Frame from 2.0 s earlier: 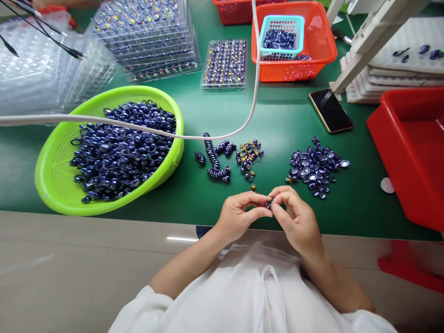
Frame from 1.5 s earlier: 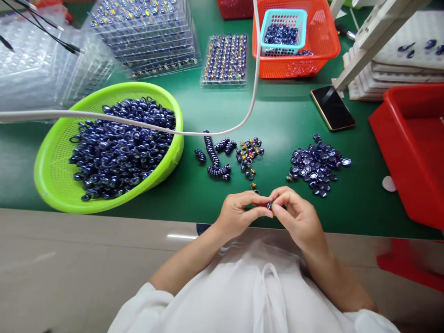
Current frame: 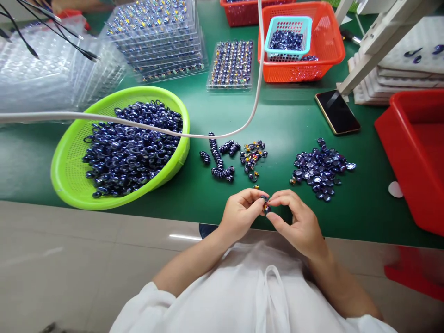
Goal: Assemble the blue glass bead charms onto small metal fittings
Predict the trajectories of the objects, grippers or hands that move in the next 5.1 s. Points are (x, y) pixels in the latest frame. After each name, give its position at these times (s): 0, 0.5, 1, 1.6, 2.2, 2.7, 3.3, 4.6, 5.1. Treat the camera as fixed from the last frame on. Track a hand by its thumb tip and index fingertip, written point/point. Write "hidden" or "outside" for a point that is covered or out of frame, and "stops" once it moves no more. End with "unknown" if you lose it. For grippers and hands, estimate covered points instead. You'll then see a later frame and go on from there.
blue bead charm with metal fitting: (266, 206) (268, 208) (272, 206) (275, 201) (272, 210) stops
left hand: (269, 201)/(268, 199) (268, 204)/(268, 202) (277, 204)/(278, 200) (276, 208)/(281, 199) (274, 204)/(276, 203) (275, 204)/(277, 200) (273, 207)/(279, 201) (272, 209)/(275, 203) (273, 209)/(277, 207)
right hand: (269, 215)/(271, 207) (277, 209)/(275, 209) (275, 212)/(271, 210) (280, 204)/(282, 208) (284, 217)/(271, 215) (284, 213)/(283, 209) (283, 213)/(278, 206) (280, 208)/(276, 208) (277, 206)/(276, 208)

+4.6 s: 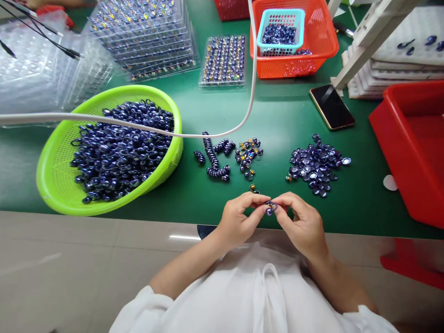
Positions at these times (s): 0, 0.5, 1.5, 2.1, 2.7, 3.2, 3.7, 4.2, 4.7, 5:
blue bead charm with metal fitting: (270, 208) (272, 207) (267, 196) (263, 202) (265, 205) (268, 205) (270, 207) (271, 213) (272, 207) (274, 202)
blue oval cap: hidden hidden (302, 196) (267, 200) (268, 201) (270, 201) (270, 201) (272, 209) (272, 203) (274, 201)
left hand: (268, 207)/(271, 201) (269, 207)/(274, 205) (272, 197)/(269, 192) (267, 201)/(265, 194) (263, 204)/(270, 197) (262, 204)/(274, 196) (266, 209)/(275, 197) (266, 211)/(278, 205) (266, 209)/(275, 199) (271, 206)/(272, 205)
right hand: (276, 206)/(273, 206) (274, 204)/(272, 206) (305, 199)/(302, 195) (272, 210)/(268, 203) (271, 208)/(272, 202) (271, 206)/(271, 200) (272, 206)/(270, 200) (271, 209)/(267, 203) (274, 206)/(270, 202) (277, 206)/(272, 201)

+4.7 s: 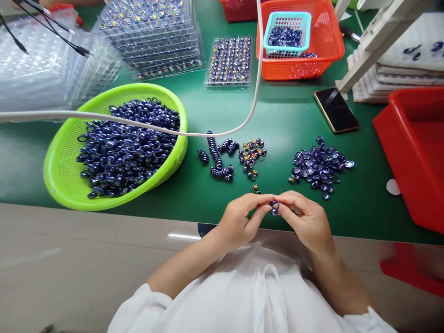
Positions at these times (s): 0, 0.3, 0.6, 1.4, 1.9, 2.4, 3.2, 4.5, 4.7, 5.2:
blue bead charm with metal fitting: (275, 207) (276, 203) (274, 211) (271, 214) (204, 187) hidden hidden hidden hidden hidden
blue oval cap: (275, 203) (277, 202) (278, 206) (272, 213) hidden hidden hidden hidden hidden hidden
small gold and metal ring fitting: (291, 179) (291, 179) (291, 179) (291, 179) (291, 179) (290, 183) (271, 198) (273, 205) stops
left hand: (269, 209)/(277, 199) (274, 207)/(275, 205) (273, 206)/(271, 210) (280, 226)/(281, 211) (210, 191)/(206, 176) (185, 162)/(175, 141) (273, 206)/(274, 202) (275, 205)/(272, 212) (275, 209)/(271, 214) (273, 203)/(275, 203)
right hand: (276, 207)/(272, 202) (279, 207)/(274, 201) (275, 209)/(272, 200) (273, 220)/(269, 217) (271, 206)/(264, 190) (290, 184)/(290, 185) (279, 204)/(272, 200) (276, 214)/(273, 211) (275, 216)/(274, 216) (273, 219)/(278, 216)

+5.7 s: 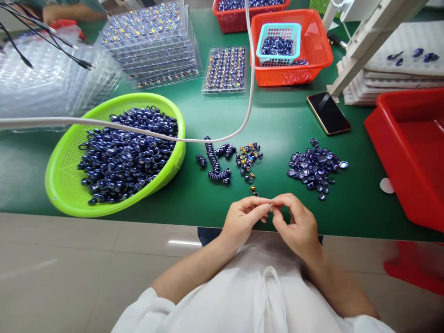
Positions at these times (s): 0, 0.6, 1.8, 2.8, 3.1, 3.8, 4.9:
small gold and metal ring fitting: (271, 207) (262, 207) (273, 203) (268, 207) (268, 208) (259, 217) (274, 203)
round blue bead: hidden hidden hidden hidden hidden (256, 192) (269, 201)
left hand: (270, 205)/(272, 204) (257, 200)/(257, 197) (273, 207)/(270, 208) (247, 200)/(252, 194) (224, 182)/(230, 180) (257, 194)/(257, 191) (271, 204)/(272, 197)
right hand: (276, 208)/(272, 204) (273, 208)/(261, 202) (278, 209)/(279, 200) (274, 210)/(271, 211) (274, 210)/(272, 212) (267, 219)/(263, 219) (276, 203)/(276, 209)

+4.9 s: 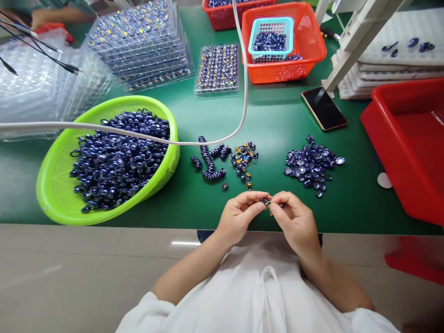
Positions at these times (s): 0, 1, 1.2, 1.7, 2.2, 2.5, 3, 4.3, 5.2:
round blue bead: (265, 201) (266, 205) (265, 204) (264, 203) (263, 203) (261, 203) hidden (267, 215) (265, 213)
right hand: (272, 203)/(272, 209) (270, 204)/(271, 209) (269, 203)/(270, 209) (265, 203)/(272, 208) (273, 205)/(271, 200) (274, 213)/(273, 208) (274, 208)/(271, 207) stops

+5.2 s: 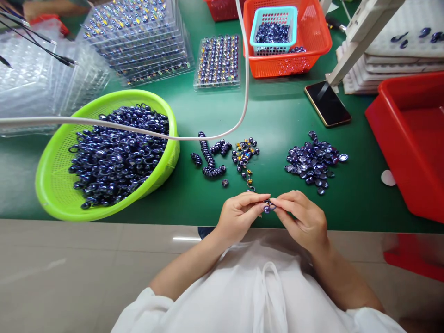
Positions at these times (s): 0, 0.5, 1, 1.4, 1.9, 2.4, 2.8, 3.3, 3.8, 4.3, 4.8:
small gold and metal ring fitting: (269, 206) (272, 206) (271, 206) (274, 209) (274, 199) (269, 196) (263, 196) (266, 199) (270, 200) (268, 205) (270, 198)
round blue bead: (266, 210) (271, 211) (269, 212) (272, 214) (272, 204) (267, 200) (260, 199) (265, 204) (273, 204) (267, 211) hidden
blue oval cap: (321, 191) (321, 191) (321, 191) (321, 191) (321, 189) (276, 194) (270, 198) (267, 194) (268, 196) (268, 203) (270, 196)
left hand: (267, 205)/(271, 198) (269, 208)/(275, 201) (269, 208)/(271, 203) (272, 209)/(275, 207) (275, 200)/(273, 197) (271, 197)/(269, 192) (265, 196)/(262, 191) (268, 199)/(265, 192) (267, 204)/(269, 196) (263, 204)/(270, 201) (271, 205)/(270, 201)
right hand: (277, 207)/(270, 203) (276, 205)/(271, 203) (277, 205)/(272, 207) (278, 206)/(275, 209) (322, 195)/(320, 188) (280, 200)/(278, 195) (275, 202)/(273, 200) (272, 199)/(270, 197) (272, 199)/(271, 194) (268, 203)/(263, 196) (275, 201)/(270, 195)

